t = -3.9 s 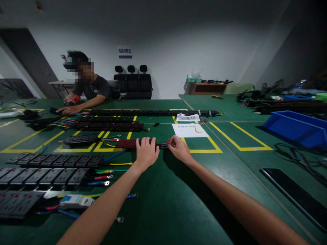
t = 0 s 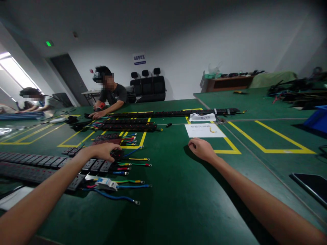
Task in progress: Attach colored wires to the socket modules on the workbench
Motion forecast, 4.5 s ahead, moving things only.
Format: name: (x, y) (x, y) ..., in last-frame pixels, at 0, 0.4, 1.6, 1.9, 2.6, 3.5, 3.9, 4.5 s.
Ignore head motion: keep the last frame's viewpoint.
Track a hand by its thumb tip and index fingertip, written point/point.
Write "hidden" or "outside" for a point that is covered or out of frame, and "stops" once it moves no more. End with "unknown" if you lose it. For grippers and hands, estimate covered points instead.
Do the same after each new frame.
black multi-socket strip with colored wires: (92, 153) (98, 152) (105, 153) (115, 153) (120, 154) stops
left hand: (112, 160)/(121, 151) (123, 155)/(130, 146) (132, 158)/(137, 150) (143, 157)/(147, 150) (162, 156)/(163, 151) (161, 155)/(162, 155) stops
right hand: (191, 145)/(189, 147) (191, 144)/(189, 147) (191, 145)/(189, 147) (191, 145)/(189, 147) (191, 145)/(189, 147) (180, 154)/(175, 150) (180, 154)/(173, 152) (179, 154)/(173, 152)

